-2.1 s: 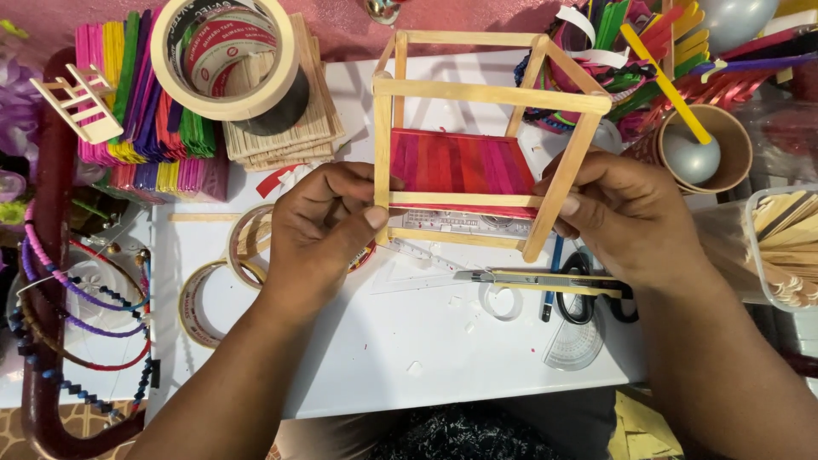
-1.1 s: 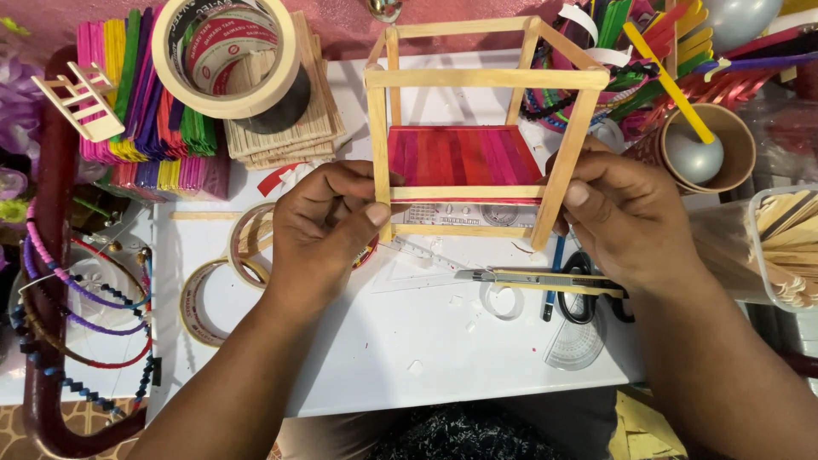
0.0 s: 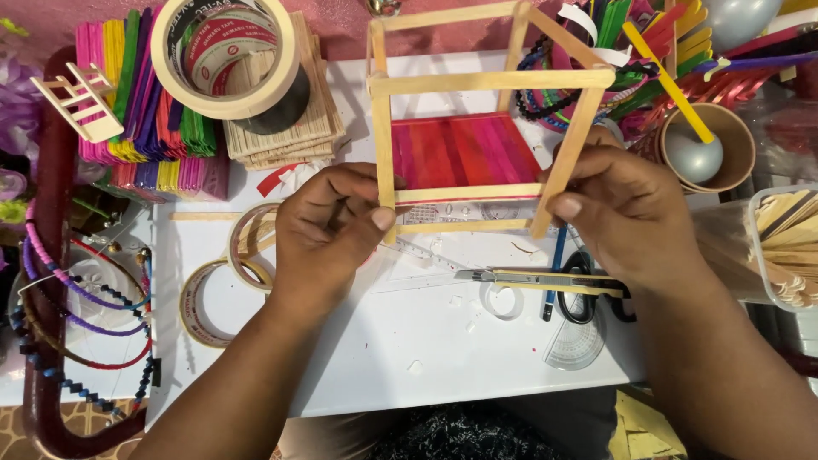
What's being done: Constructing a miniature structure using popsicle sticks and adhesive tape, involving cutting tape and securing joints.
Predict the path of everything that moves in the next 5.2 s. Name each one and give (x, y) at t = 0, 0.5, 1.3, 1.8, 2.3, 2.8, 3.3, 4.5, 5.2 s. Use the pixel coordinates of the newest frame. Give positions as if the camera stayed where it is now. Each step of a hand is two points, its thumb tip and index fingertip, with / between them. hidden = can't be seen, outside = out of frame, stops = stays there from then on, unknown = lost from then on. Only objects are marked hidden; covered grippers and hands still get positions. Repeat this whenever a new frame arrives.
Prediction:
popsicle stick frame with pink and red floor: (470, 143) (470, 141) (467, 145) (477, 151) (483, 132) (495, 129) (509, 127) (469, 118) (474, 122)
left hand: (389, 211)/(380, 201) (400, 219)/(390, 200) (400, 216)/(391, 205) (413, 226)/(407, 209) (410, 231)/(404, 220) (397, 210)/(392, 213) (390, 211)/(388, 197) (402, 209)/(388, 203) (405, 215)/(393, 202)
right hand: (557, 204)/(554, 185) (552, 196)/(553, 186) (545, 194)/(550, 187) (551, 217)/(553, 205) (551, 230)/(551, 214) (556, 218)/(550, 204) (568, 220)/(560, 195) (541, 208)/(538, 192) (560, 201)/(568, 175)

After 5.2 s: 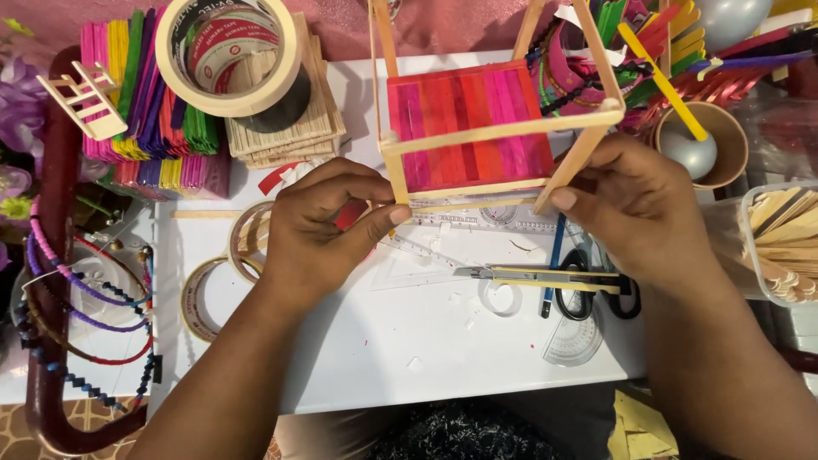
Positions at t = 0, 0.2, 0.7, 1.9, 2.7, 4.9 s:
popsicle stick frame with pink and red floor: (473, 120) (473, 119) (482, 103) (493, 140) (484, 133) (481, 139)
thin white tape roll: (266, 243) (266, 243) (266, 243) (266, 243) (266, 243) (332, 275)
left hand: (405, 212)/(394, 199) (404, 215)/(393, 204) (393, 212)/(389, 196) (394, 204)/(384, 193) (385, 160)/(390, 90) (331, 335)/(308, 317)
right hand: (558, 199)/(565, 173) (554, 204)/(552, 183) (555, 215)/(558, 194) (528, 258)/(517, 241) (455, 234)/(444, 214) (762, 283)/(715, 279)

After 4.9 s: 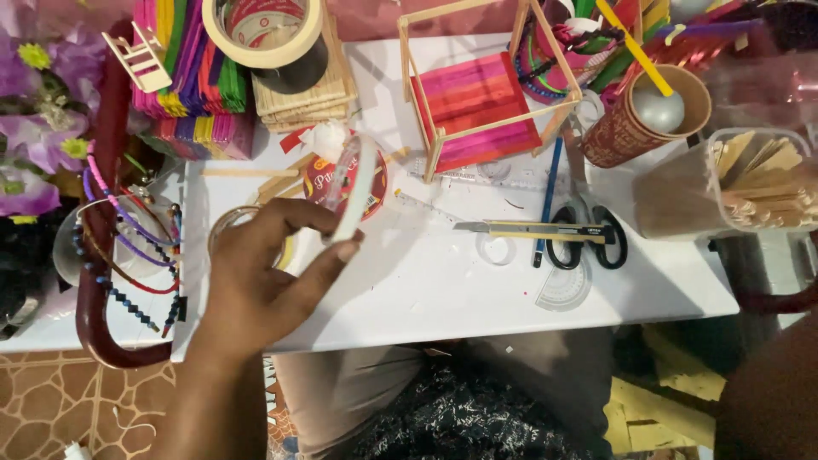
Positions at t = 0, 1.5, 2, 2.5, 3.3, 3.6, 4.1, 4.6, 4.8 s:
thin white tape roll: (350, 189) (479, 176) (477, 182) (475, 189) (476, 190) (471, 193) (454, 213) (443, 241) (440, 247)
plain wooden popsicle stick: hidden hidden (527, 180) (515, 186) (538, 185) (547, 185) (504, 209) (485, 236) hidden
left hand: (348, 246)/(329, 229) (467, 203)/(477, 158) (485, 211)/(489, 176) (490, 211)/(494, 178) (492, 213)/(496, 179) (491, 210)/(495, 177) (484, 220)/(482, 207) (461, 243)/(460, 235) (454, 249)/(450, 241)
right hand: (710, 179)/(677, 191) (617, 125)/(516, 124) (536, 194)/(526, 166) (514, 194)/(518, 172) (522, 193)/(514, 189) (527, 201)/(505, 194) (492, 223)/(495, 205) (479, 245)/(478, 243) (469, 253)/(469, 249)

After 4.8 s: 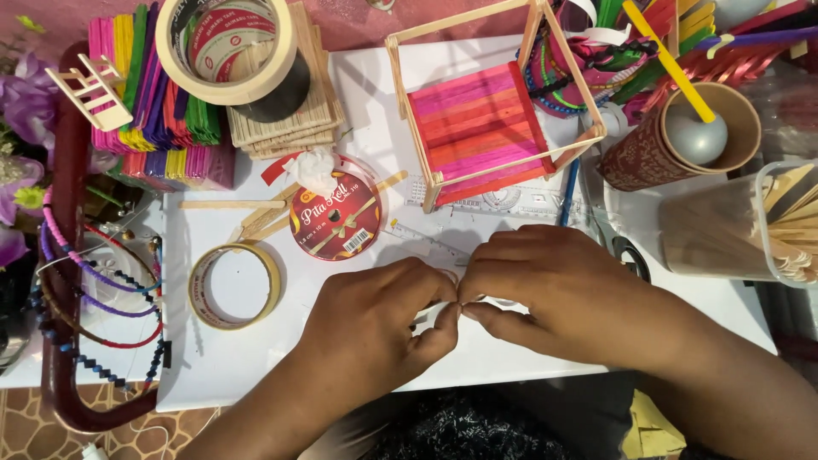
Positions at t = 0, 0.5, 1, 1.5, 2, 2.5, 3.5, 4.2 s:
thin white tape roll: (435, 304) (423, 294) (392, 300) (356, 279) (435, 279) (460, 241) (475, 232) (483, 247)
plain wooden popsicle stick: hidden hidden hidden hidden hidden (579, 232) (600, 206) (578, 210)
left hand: (450, 304)/(445, 298) (436, 282)/(436, 287) (418, 301)/(417, 304) (385, 270)/(380, 275) (467, 295)/(465, 272) (467, 288)/(454, 232) (465, 279)/(473, 238) (467, 288)/(477, 247)
right hand: (467, 311)/(467, 305) (452, 282)/(463, 280) (434, 282)/(445, 291) (448, 337)/(446, 325) (583, 270)/(565, 261) (654, 201)/(671, 189) (567, 227)/(536, 228) (541, 229)/(507, 222)

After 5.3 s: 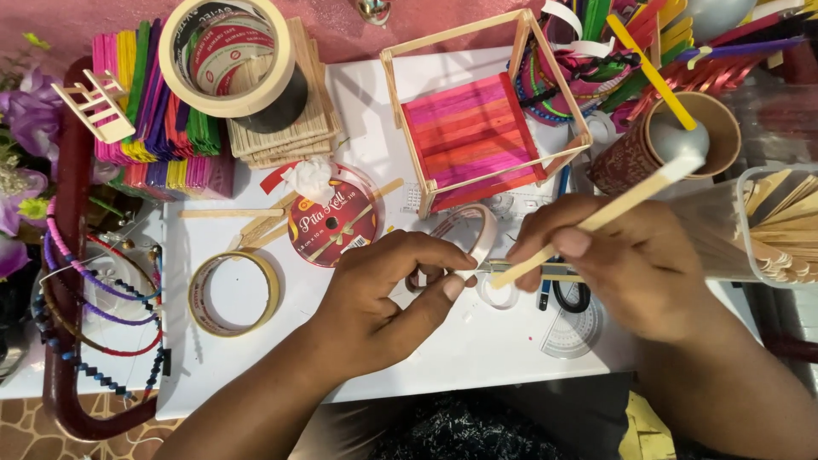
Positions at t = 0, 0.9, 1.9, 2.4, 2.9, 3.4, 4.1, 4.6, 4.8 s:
thin white tape roll: (463, 240) (443, 267) (443, 265) (436, 272) (435, 282) (428, 284) (435, 287) (435, 294) (433, 299)
plain wooden popsicle stick: (596, 221) (594, 223) (590, 227) (585, 236) (586, 246) (561, 240) (478, 278) hidden hidden
left hand: (457, 283)/(465, 265) (461, 276)/(458, 271) (460, 273)/(457, 268) (463, 270)/(451, 260) (466, 277)/(458, 267) (453, 282)/(451, 275) (452, 288)/(454, 281) (456, 297)/(455, 296) (458, 301)/(450, 296)
right hand: (563, 240)/(516, 247) (551, 239)/(503, 245) (539, 242)/(495, 248) (537, 250)/(494, 246) (538, 263)/(491, 252) (530, 346)/(531, 323) (472, 296)/(475, 280) (470, 302)/(479, 299) (470, 297)/(476, 297)

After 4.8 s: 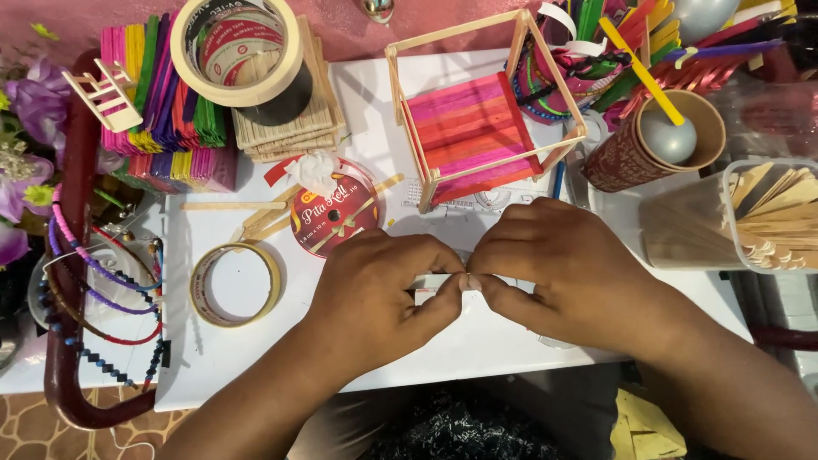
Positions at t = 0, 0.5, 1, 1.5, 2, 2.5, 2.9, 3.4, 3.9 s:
thin white tape roll: (437, 284) (441, 288) (386, 275) (331, 208) (323, 203) stops
plain wooden popsicle stick: hidden hidden (486, 262) (571, 220) (565, 231) (528, 240) (499, 248) (434, 231) (456, 240)
yellow utility knife: (536, 259) (536, 259) (536, 259) (536, 259) (536, 259) (536, 259) (536, 259) (520, 261) (569, 238)
left hand: (462, 283)/(454, 280) (458, 282)/(452, 285) (398, 243)/(401, 243) (311, 218)/(331, 193) (329, 246)/(325, 174) (438, 289)/(435, 224) (497, 261)/(489, 253) (459, 231)/(482, 230) (472, 241)/(491, 234)
right hand: (474, 280)/(479, 281) (462, 281)/(477, 283) (492, 281)/(481, 262) (572, 230)/(559, 222) (566, 238)/(559, 230) (540, 246)/(542, 232) (547, 218)/(523, 220) (505, 272)/(509, 253) (546, 245)/(552, 229)

